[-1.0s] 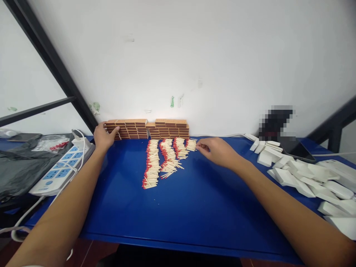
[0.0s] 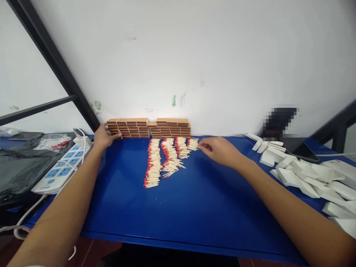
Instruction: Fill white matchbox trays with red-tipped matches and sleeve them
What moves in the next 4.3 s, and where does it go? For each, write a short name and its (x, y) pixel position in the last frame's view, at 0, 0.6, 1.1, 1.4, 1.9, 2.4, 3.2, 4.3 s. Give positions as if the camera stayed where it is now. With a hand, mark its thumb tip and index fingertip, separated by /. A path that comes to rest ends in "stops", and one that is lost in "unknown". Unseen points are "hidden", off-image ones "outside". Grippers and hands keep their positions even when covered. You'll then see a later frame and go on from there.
left hand: (121, 134)/(110, 124) (120, 133)/(114, 129) (119, 136)/(113, 131) (120, 137)/(114, 131) (121, 138)/(115, 132) (121, 138)/(115, 132) (120, 134)/(115, 131) (119, 128)/(114, 125)

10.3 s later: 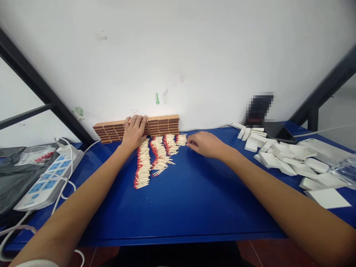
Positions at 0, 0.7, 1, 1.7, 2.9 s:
bunch of orange matchbox sleeves: (145, 127) (146, 127) (145, 127) (142, 121) (207, 128)
left hand: (145, 134)/(147, 116) (145, 133)/(146, 113) (144, 134)/(147, 113) (145, 129)/(141, 107) (204, 126)/(217, 108)
right hand: (189, 144)/(191, 147) (190, 144)/(193, 147) (191, 144)/(193, 146) (190, 143)/(192, 146) (213, 108)/(205, 123)

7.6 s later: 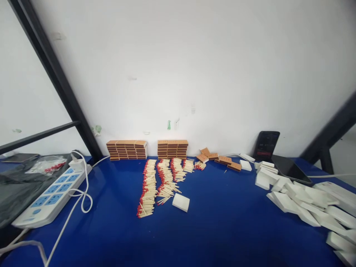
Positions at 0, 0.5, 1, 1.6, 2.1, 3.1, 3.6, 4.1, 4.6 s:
white matchbox tray: (181, 202) (181, 202) (181, 202) (181, 202) (176, 210) (177, 211) (176, 210) stops
small bunch of red-tipped matches: (200, 166) (200, 166) (200, 166) (200, 166) (200, 166) (201, 174) stops

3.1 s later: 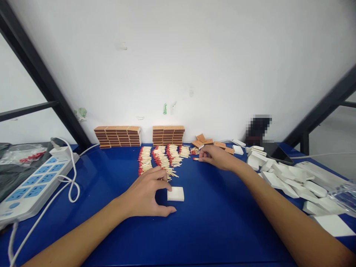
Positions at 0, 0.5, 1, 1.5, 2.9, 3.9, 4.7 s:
white matchbox tray: (176, 194) (175, 193) (176, 192) (176, 191) (174, 184) stops
small bunch of red-tipped matches: (197, 159) (197, 160) (196, 160) (197, 160) (174, 183) stops
left hand: (174, 210)/(171, 194) (174, 206)/(176, 184) (172, 205)/(172, 189) (171, 202)/(171, 191) (170, 190)/(172, 184) (171, 190)/(173, 181) (171, 189)/(172, 184)
right hand: (199, 159)/(202, 160) (200, 165)/(201, 164) (201, 164)/(201, 165) (201, 166)/(202, 167) (180, 184)/(182, 187) (203, 162)/(204, 163) (182, 182)/(183, 186)

